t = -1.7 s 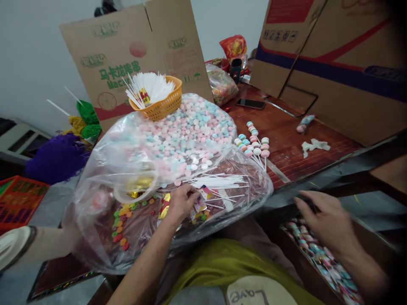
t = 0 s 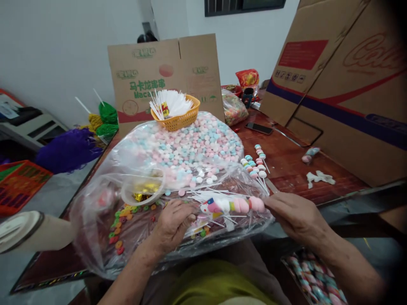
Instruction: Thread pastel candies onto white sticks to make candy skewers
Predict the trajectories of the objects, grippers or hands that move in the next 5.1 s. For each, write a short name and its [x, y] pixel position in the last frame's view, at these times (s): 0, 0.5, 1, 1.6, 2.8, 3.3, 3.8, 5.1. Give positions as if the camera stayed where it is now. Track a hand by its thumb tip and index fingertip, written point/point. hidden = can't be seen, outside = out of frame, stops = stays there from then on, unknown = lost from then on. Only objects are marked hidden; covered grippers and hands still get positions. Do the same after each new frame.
pink and white candy skewer: [240, 206] [242, 209] [248, 204] [235, 190] [232, 225] [222, 239] [216, 225] hidden
clear printed candy wrapper: [209, 208] [208, 211] [210, 216] [210, 217] [221, 224] [217, 243] [210, 224] hidden
left hand: [192, 217]/[197, 217] [191, 221]/[194, 222] [193, 223]/[192, 230] [208, 230]/[203, 232] [203, 225]/[204, 223] [236, 275]/[228, 257] [204, 236]/[202, 231] unknown
right hand: [271, 209]/[259, 206] [284, 216]/[268, 212] [279, 214]/[269, 210] [219, 212]/[222, 222] [267, 226]/[254, 227] [244, 232]/[236, 237] [252, 223]/[249, 230] unknown

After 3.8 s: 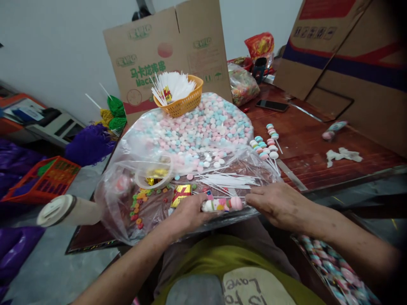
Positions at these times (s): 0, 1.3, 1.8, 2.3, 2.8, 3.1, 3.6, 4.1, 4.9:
pink and white candy skewer: [223, 204] hidden hidden [200, 199] [193, 208] [196, 210] [190, 214] [188, 212] hidden
clear printed candy wrapper: [217, 203] hidden hidden [195, 200] [191, 209] [196, 210] [191, 212] [188, 212] hidden

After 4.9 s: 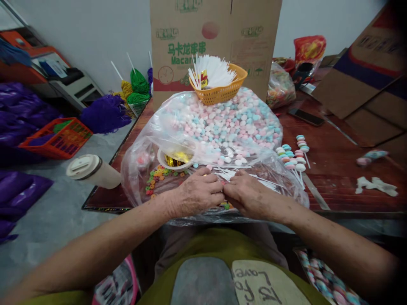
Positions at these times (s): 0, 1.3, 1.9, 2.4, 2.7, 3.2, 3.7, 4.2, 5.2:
pink and white candy skewer: hidden [203, 220] [195, 230] [201, 231] [200, 234] [200, 227] [213, 201] [214, 201] [215, 194]
clear printed candy wrapper: hidden [203, 220] [195, 230] [201, 231] [200, 234] [200, 227] [215, 200] [214, 201] [216, 191]
left hand: [220, 199]/[217, 201] [212, 185]/[219, 198] [216, 195]/[206, 201] [206, 209]/[212, 207] [204, 211]/[213, 211] [205, 208]/[210, 209] [205, 209]/[207, 211] [206, 193]/[205, 191] [216, 184]/[215, 187]
right hand: [228, 197]/[233, 202] [218, 203]/[215, 208] [213, 212]/[212, 212] [219, 209]/[215, 213] [219, 217]/[214, 222] [218, 209]/[210, 209] [224, 194]/[224, 198] [216, 190]/[216, 197] [225, 190]/[222, 181]

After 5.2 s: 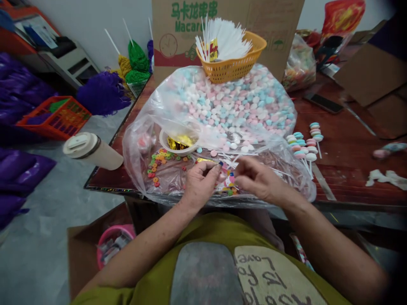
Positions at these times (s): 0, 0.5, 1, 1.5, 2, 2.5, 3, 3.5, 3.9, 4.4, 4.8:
pink and white candy skewer: [221, 180] [217, 192] [216, 193] [210, 198] [197, 205] [192, 216] [172, 199] [155, 186] [157, 184] [190, 183] [207, 190]
clear printed candy wrapper: [223, 176] [217, 192] [216, 193] [210, 198] [195, 207] [192, 216] [193, 175] [155, 186] [157, 184] [190, 183] [207, 190]
gold twist tie: hidden hidden hidden hidden hidden hidden hidden hidden [178, 129] [200, 163] [236, 167]
left hand: [223, 169]/[221, 172] [227, 172]/[223, 183] [226, 169]/[222, 179] [223, 185]/[222, 197] [216, 189]/[214, 199] [209, 205]/[205, 213] [187, 188]/[193, 186] [155, 168]/[155, 169] [157, 165]/[155, 165] [192, 160]/[191, 157] [215, 168]/[209, 167]
right hand: [233, 175]/[229, 166] [228, 172]/[233, 177] [228, 174]/[230, 181] [231, 165]/[237, 176] [214, 176]/[211, 176] [209, 197]/[199, 193] [190, 182]/[198, 187] [180, 140]/[180, 141] [185, 133]/[188, 136] [202, 171]/[199, 172] [240, 168]/[236, 173]

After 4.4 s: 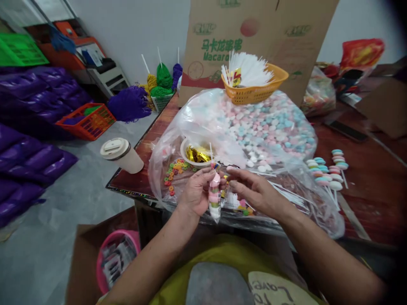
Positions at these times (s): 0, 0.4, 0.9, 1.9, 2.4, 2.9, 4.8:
pink and white candy skewer: [214, 196] [230, 206] [233, 216] [245, 238] [238, 222] [243, 213] hidden
clear printed candy wrapper: [214, 196] [230, 206] [233, 216] [245, 236] [238, 222] [243, 213] hidden
gold twist tie: [225, 177] [264, 186] [241, 191] [250, 213] [242, 191] [258, 189] hidden
left hand: [218, 173]/[216, 170] [241, 185]/[233, 183] [242, 197]/[241, 196] [247, 218]/[249, 218] [247, 193]/[244, 196] [189, 160]/[224, 173] [256, 196]/[250, 204]
right hand: [227, 185]/[222, 186] [269, 188]/[262, 193] [241, 195]/[248, 203] [252, 224]/[238, 223] [250, 203]/[246, 211] [256, 197]/[256, 206] [375, 252]/[360, 242]

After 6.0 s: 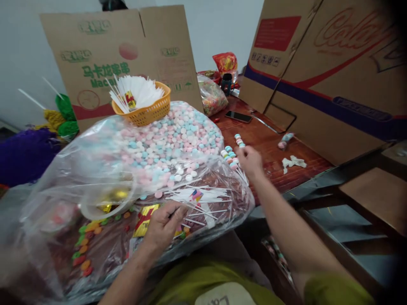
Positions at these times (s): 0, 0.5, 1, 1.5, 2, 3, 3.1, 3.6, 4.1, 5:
blue, pink and green candy skewer: [240, 141] [242, 141] [221, 192] [206, 212] [203, 231] [198, 237] [199, 244] [198, 236] [203, 231] [197, 232]
clear printed candy wrapper: [193, 197] [171, 208] [171, 225] [184, 231] [186, 257] [185, 250] [183, 260] [185, 249] [189, 252] [181, 241]
left hand: [187, 211]/[191, 216] [156, 224]/[168, 219] [153, 240]/[164, 236] [168, 238]/[174, 232] [189, 299]/[185, 272] [185, 285]/[182, 270] [182, 303]/[177, 284] [188, 272]/[181, 257] [194, 263]/[178, 251] [187, 239]/[174, 243]
right hand: [228, 157]/[232, 169] [249, 165]/[247, 163] [249, 203]/[236, 202] [233, 212]/[229, 215] unknown

